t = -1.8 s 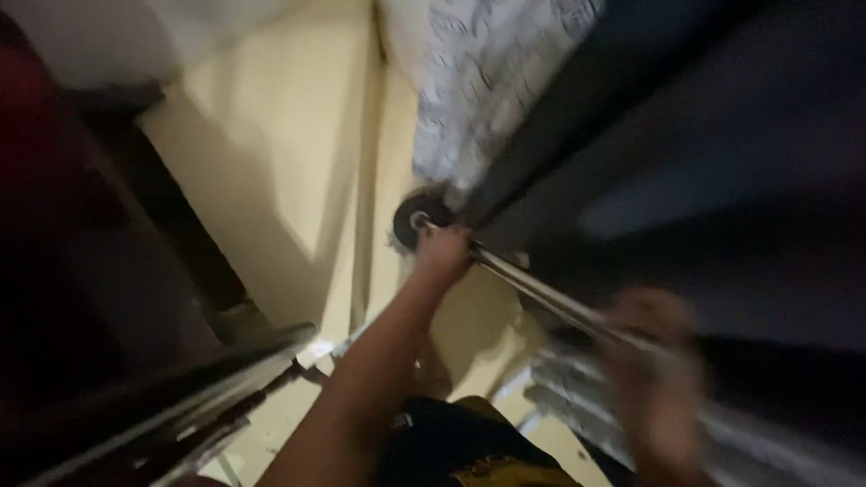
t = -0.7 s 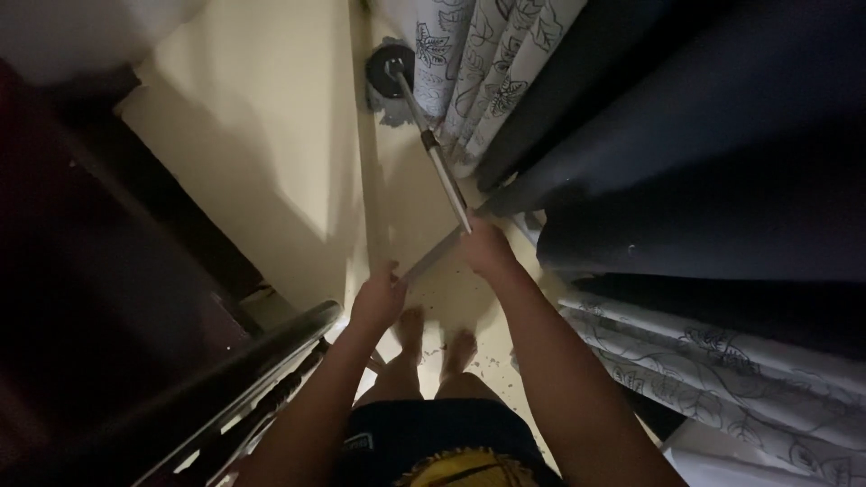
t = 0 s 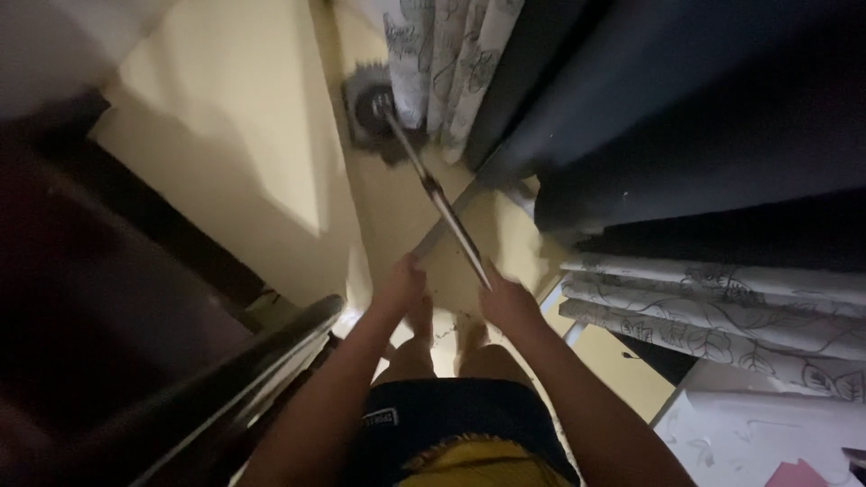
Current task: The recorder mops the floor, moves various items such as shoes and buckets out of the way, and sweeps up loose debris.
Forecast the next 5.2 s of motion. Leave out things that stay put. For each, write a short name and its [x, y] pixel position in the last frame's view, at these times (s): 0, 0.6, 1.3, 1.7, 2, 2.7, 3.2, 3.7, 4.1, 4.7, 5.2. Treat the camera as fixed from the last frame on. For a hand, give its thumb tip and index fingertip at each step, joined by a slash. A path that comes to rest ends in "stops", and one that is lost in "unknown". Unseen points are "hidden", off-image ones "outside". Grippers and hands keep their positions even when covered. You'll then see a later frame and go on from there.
spin mop with round grey head: [383, 108] [428, 236] [409, 196] [437, 221] [433, 188] [520, 374] [515, 381] [526, 286] [535, 350] [561, 323] [522, 449]
left hand: [418, 273]/[411, 259] [442, 380]/[435, 376] [419, 418]/[415, 407] [416, 397]/[414, 393] [422, 399]/[420, 394] [453, 423]/[451, 419] [457, 482]/[445, 477] [436, 443]/[435, 437] [440, 441]/[440, 433] [440, 443]/[435, 435] outside
right hand: [484, 290]/[489, 258] [543, 427]/[546, 387] [504, 342]/[503, 308] [530, 412]/[530, 377] [514, 355]/[518, 324] outside outside [525, 413]/[537, 389] outside [540, 461]/[554, 432] outside

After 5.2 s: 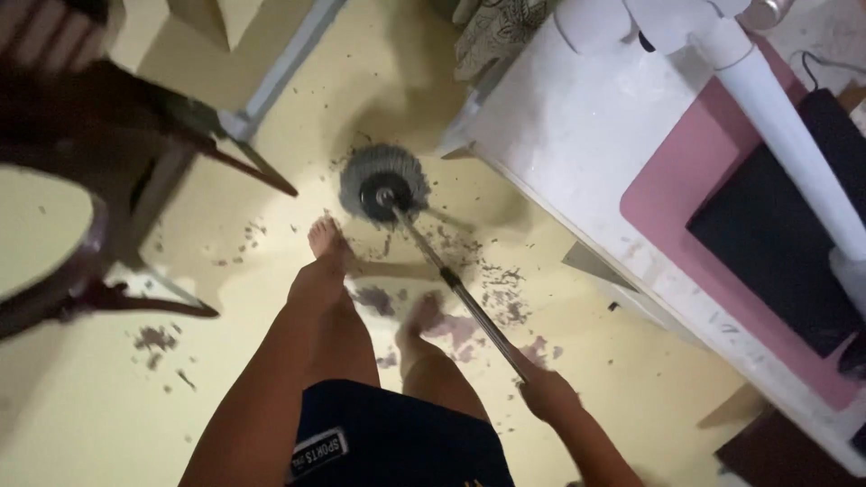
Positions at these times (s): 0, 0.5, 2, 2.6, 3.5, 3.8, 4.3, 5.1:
spin mop with round grey head: [387, 198] [327, 168] [244, 346] [417, 378] [306, 475] [355, 464] [529, 462] outside
left hand: [341, 259]/[335, 268] [312, 338]/[303, 332] [401, 470]/[393, 465] [503, 469]/[492, 461] outside outside outside outside
right hand: [523, 382]/[515, 340] [468, 315]/[458, 285] [404, 353]/[384, 333] [623, 414]/[596, 387] [428, 454]/[408, 433] [523, 448]/[500, 431] [732, 475]/[700, 449] outside/[534, 484]

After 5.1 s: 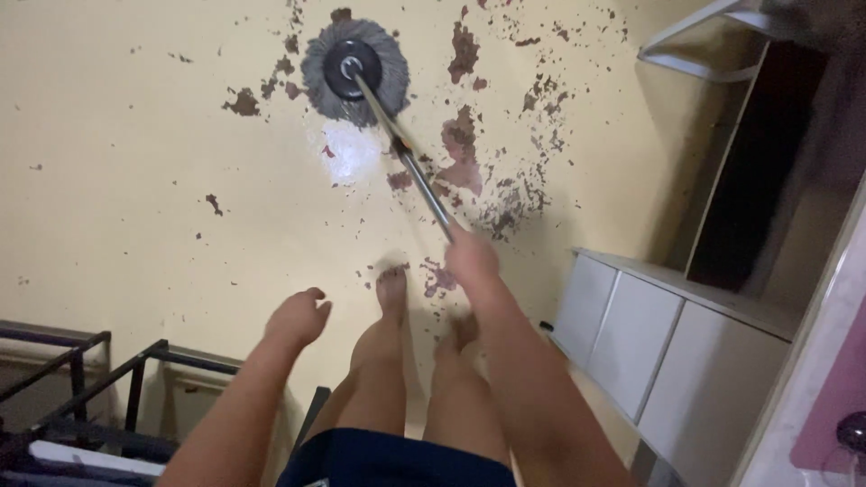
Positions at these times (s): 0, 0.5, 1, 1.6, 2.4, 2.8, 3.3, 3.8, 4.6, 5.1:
spin mop with round grey head: [355, 70] [491, 197] [605, 232] [674, 117] [740, 148] [762, 147] [708, 203] [734, 221] [525, 357] [469, 329]
left hand: [328, 303]/[320, 294] [407, 348]/[399, 335] [473, 351]/[468, 340] [451, 221]/[444, 212] [480, 220]/[473, 214] [461, 212]/[455, 206] [457, 196]/[451, 189] [449, 235]/[441, 226] [474, 450]/[468, 437] [435, 477]/[424, 461]
right hand: [457, 250]/[453, 216] [560, 427]/[566, 392] [539, 425]/[557, 401] [578, 313]/[599, 298] [607, 257]/[601, 263] [629, 266]/[647, 265] [573, 319]/[597, 322] [596, 340]/[617, 330] outside [559, 485]/[560, 454]

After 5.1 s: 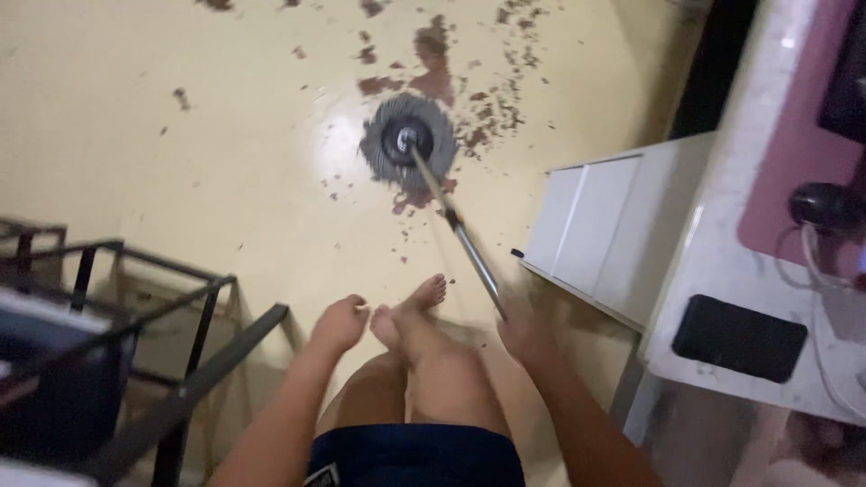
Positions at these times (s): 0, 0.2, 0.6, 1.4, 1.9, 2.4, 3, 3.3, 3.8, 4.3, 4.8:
spin mop with round grey head: [409, 141] [386, 132] [425, 242] [249, 276] [302, 265] [291, 229] [317, 292] [394, 407] outside outside outside
dark brown wooden door: [600, 327] [600, 327] [600, 327] [600, 327] [600, 327] [600, 327] [600, 327] [600, 327] outside outside outside
left hand: [367, 308]/[359, 300] [384, 342]/[379, 331] [421, 360]/[410, 352] [388, 422]/[383, 414] [368, 422]/[366, 409] [350, 428]/[348, 421] [427, 443]/[425, 434] [450, 479]/[435, 474] outside outside outside
right hand: [501, 319]/[505, 291] [470, 296]/[469, 263] [590, 412]/[577, 376] [418, 323]/[404, 302] [507, 376]/[497, 345] [431, 357]/[431, 333] [505, 385]/[489, 350] [614, 444]/[577, 419] [388, 449]/[365, 439] [430, 480]/[403, 463] outside

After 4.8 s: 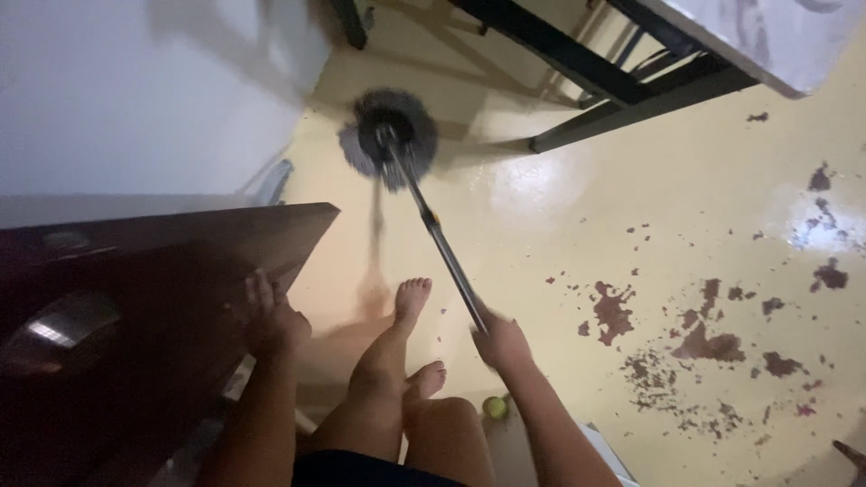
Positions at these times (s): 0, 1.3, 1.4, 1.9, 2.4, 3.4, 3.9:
spin mop with round grey head: [388, 135] [321, 293] [318, 292] [377, 361] [374, 306] [380, 339] [471, 451]
dark brown wooden door: [142, 338] [90, 407] [92, 396] [102, 369] [123, 397] [190, 372] [256, 441]
left hand: [288, 310]/[267, 277] [218, 447]/[192, 414] [224, 444]/[201, 411] [255, 432]/[243, 394] [298, 459]/[300, 417] [298, 459]/[293, 421] outside
right hand: [476, 331]/[477, 299] [393, 454]/[397, 437] [400, 464]/[399, 446] outside outside/[394, 463] outside/[395, 475] outside

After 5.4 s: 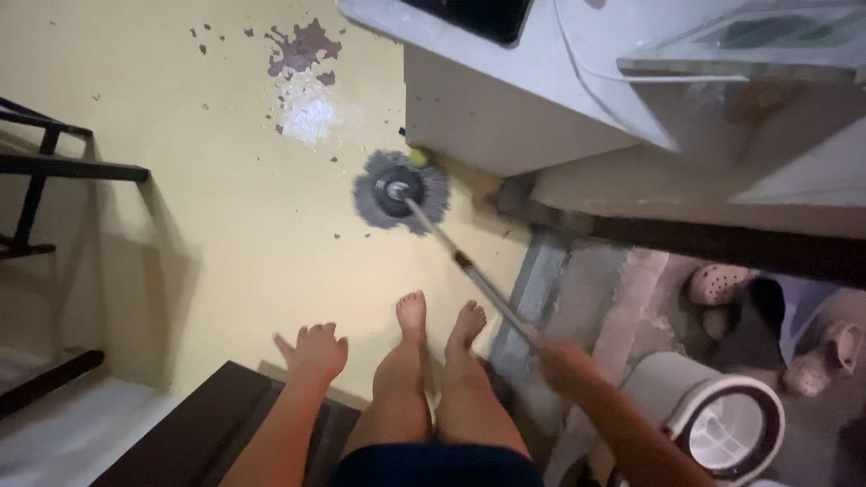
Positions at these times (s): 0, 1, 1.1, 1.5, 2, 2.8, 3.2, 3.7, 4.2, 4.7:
spin mop with round grey head: [401, 191] [468, 224] [498, 244] [546, 291] [628, 364] outside hidden hidden hidden outside
left hand: [341, 336]/[329, 323] [413, 358]/[400, 345] [431, 359]/[418, 344] [487, 354]/[476, 334] [619, 388]/[650, 370] outside outside outside outside outside
right hand: [542, 364]/[533, 339] [618, 407]/[609, 376] [639, 436]/[632, 402] [643, 459]/[634, 443] [671, 410]/[667, 402] outside unknown

